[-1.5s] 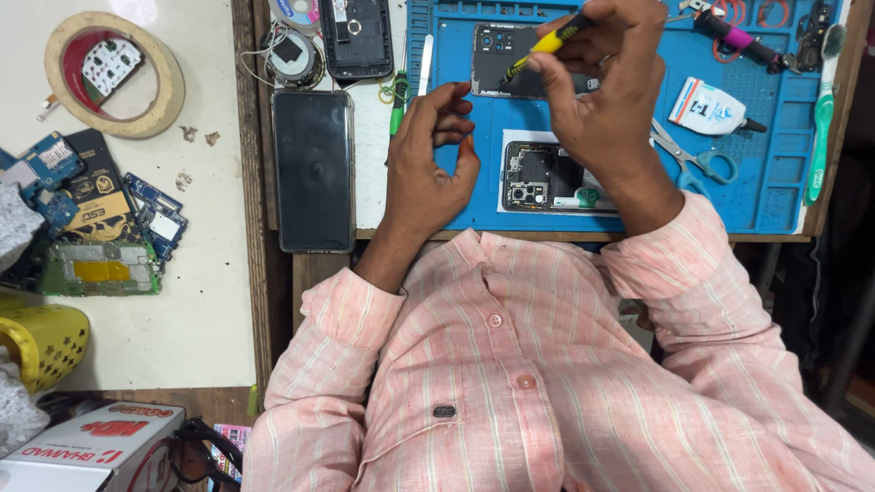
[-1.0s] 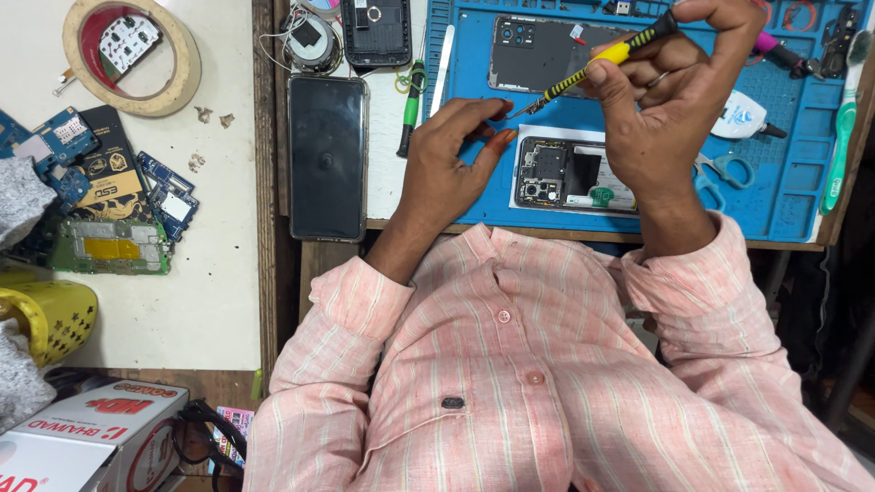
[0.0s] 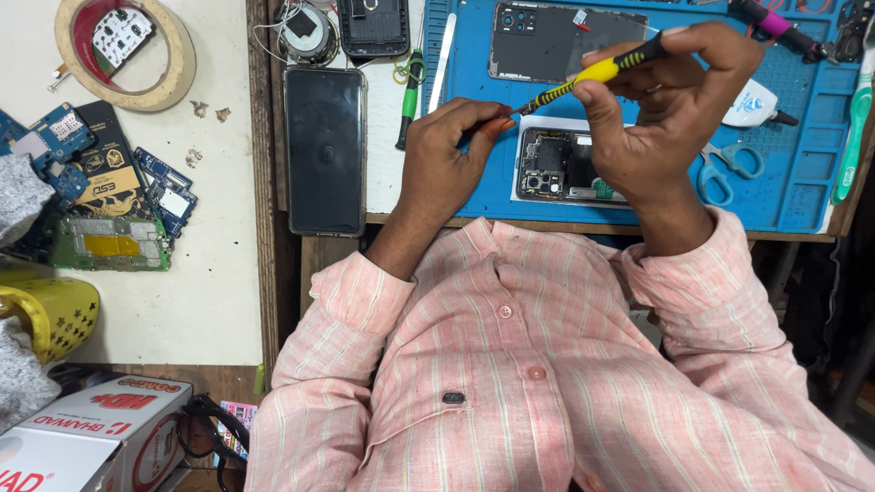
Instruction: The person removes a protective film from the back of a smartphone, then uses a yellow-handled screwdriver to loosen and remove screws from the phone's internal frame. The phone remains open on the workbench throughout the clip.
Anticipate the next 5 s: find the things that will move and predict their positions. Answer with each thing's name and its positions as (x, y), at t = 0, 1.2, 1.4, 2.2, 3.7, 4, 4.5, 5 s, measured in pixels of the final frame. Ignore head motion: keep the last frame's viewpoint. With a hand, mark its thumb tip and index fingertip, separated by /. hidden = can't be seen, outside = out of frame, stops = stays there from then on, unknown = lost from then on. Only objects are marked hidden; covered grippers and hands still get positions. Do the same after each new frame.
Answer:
yellow and black screwdriver: (596, 72) (569, 81) (573, 75) (630, 70) (655, 164) (644, 169) (635, 173) (644, 172)
right hand: (578, 81)/(671, 43) (559, 95)/(630, 61) (560, 88)/(632, 51) (612, 85)/(707, 53) (647, 161)/(729, 154) (638, 170)/(710, 166) (626, 174)/(699, 168) (636, 176)/(710, 174)

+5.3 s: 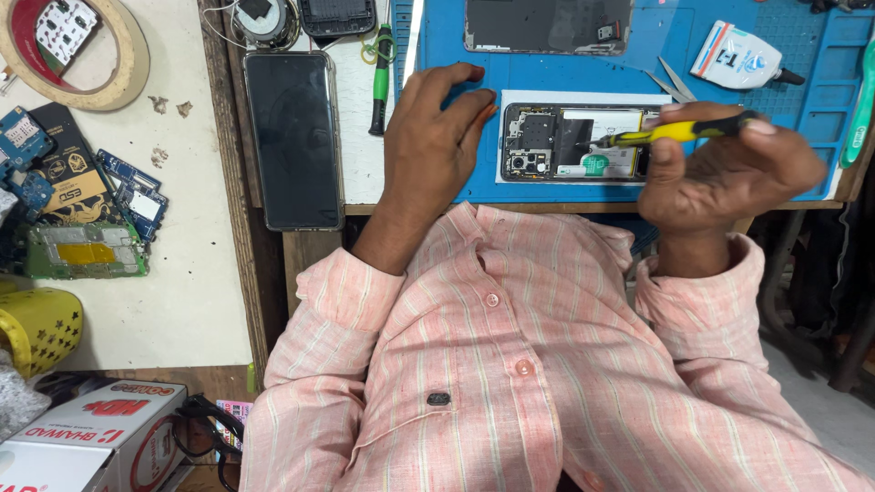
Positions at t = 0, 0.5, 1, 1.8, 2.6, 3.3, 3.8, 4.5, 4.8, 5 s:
yellow and black screwdriver: (670, 133) (666, 150) (587, 167) (594, 160) (602, 157) (597, 163) (597, 150) (598, 159) stops
left hand: (491, 109)/(486, 94) (482, 108)/(477, 95) (472, 108)/(477, 93) (516, 196)/(530, 95) (520, 191)/(535, 91) (523, 193)/(531, 91) (517, 175)/(528, 73) (514, 186)/(524, 85) stops
right hand: (660, 137)/(753, 126) (657, 151)/(754, 142) (571, 183)/(644, 165) (580, 175)/(653, 154) (591, 169)/(662, 149) (586, 175)/(657, 156) (586, 155)/(657, 145) (586, 172)/(656, 162) (585, 179)/(659, 163) (588, 184)/(659, 168)

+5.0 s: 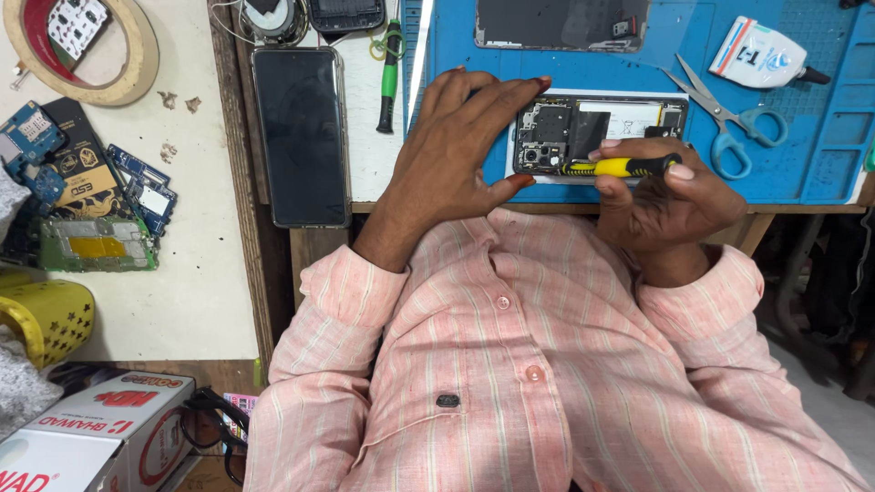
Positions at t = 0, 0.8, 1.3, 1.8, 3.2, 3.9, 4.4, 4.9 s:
yellow and black screwdriver: (611, 167) (595, 175) (573, 161) (565, 148) hidden hidden hidden hidden
right hand: (599, 185)/(673, 170) (575, 187)/(639, 170) (559, 188)/(613, 149) (555, 185)/(611, 135) (508, 130)/(544, 75) (514, 131)/(556, 83) (530, 128)/(573, 92) (528, 127)/(564, 78)

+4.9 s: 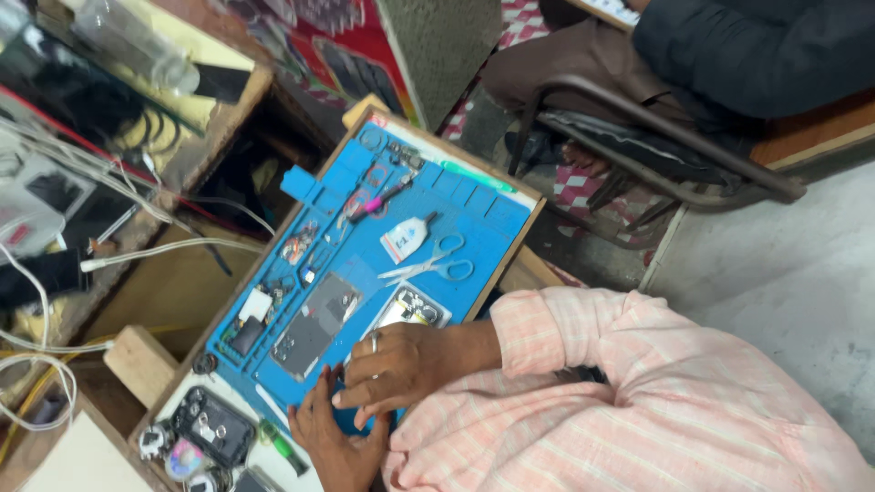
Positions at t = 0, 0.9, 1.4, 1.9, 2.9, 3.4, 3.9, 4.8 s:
yellow and black screwdriver: hidden (382, 327) (383, 312) (340, 306) (322, 312) (359, 269) (358, 271) (341, 312)
left hand: (387, 404)/(324, 365) (410, 404)/(330, 370) (406, 394)/(332, 365) (367, 401)/(290, 379) (336, 391)/(290, 381) (416, 389)/(332, 351) stops
right hand: (364, 423)/(336, 406) (392, 345)/(382, 297) (392, 323)/(382, 279) (350, 311)/(335, 282) (335, 324)/(321, 283) (372, 285)/(360, 236) (369, 283)/(358, 238) (346, 324)/(333, 286)

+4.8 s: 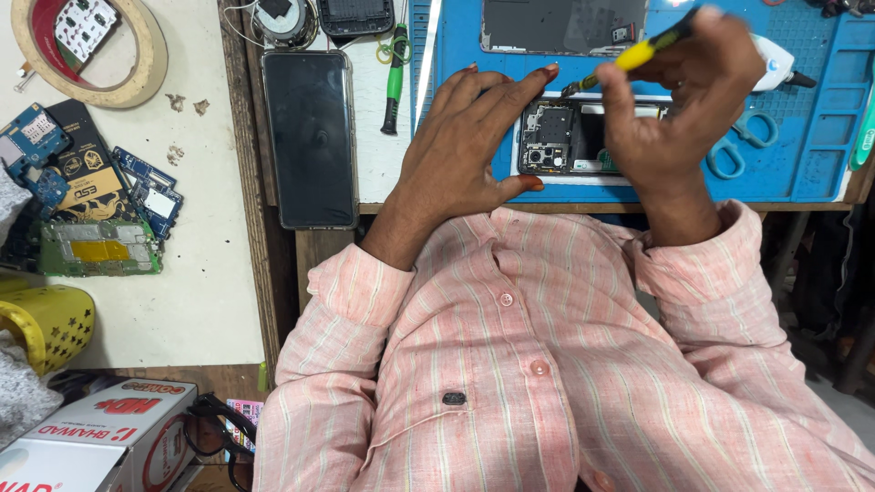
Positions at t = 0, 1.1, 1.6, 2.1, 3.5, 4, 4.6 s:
yellow and black screwdriver: (633, 57) (611, 82) (597, 77) (588, 55) (574, 53) stops
left hand: (542, 194)/(548, 67) (539, 193)/(544, 65) (534, 189)/(544, 65) (527, 180)/(536, 59) (524, 171)/(528, 45) (525, 171)/(527, 43) (522, 165)/(521, 37)
right hand: (598, 70)/(698, 25) (594, 107)/(668, 70) (581, 111)/(645, 60) (556, 87)/(622, 40) (552, 77)/(612, 23) (549, 81)/(601, 31) (550, 74)/(605, 26)

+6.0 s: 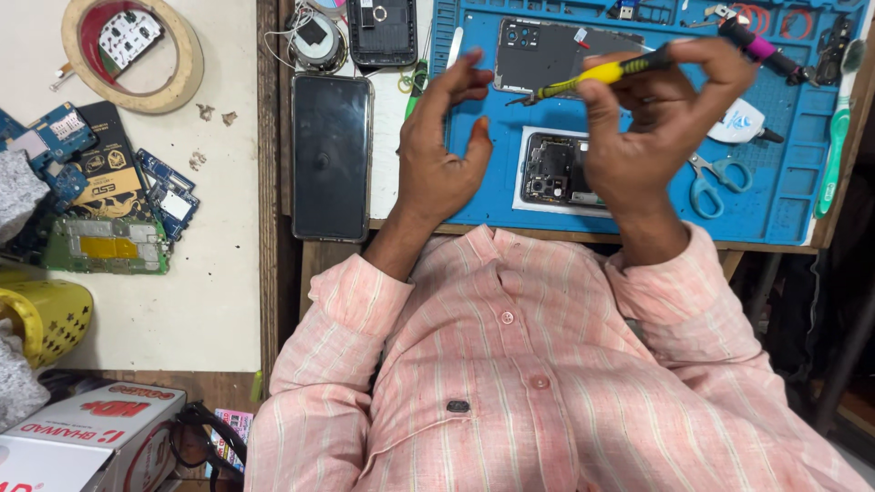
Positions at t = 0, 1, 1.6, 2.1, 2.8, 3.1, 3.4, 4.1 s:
yellow and black screwdriver: (599, 75) (607, 90) (575, 89) (581, 88) (727, 157) (720, 152) (711, 153) (713, 141)
left hand: (480, 125)/(472, 58) (507, 126)/(503, 114) (504, 113)/(500, 101) (521, 144)/(515, 100) (519, 215)/(538, 131) (517, 214)/(535, 129) (517, 218)/(534, 132) (517, 218)/(530, 135)
right hand: (579, 84)/(663, 63) (599, 93)/(680, 68) (561, 107)/(626, 76) (567, 106)/(643, 66) (702, 159)/(794, 159) (694, 156)/(781, 152) (687, 157)/(768, 152) (674, 160)/(770, 134)

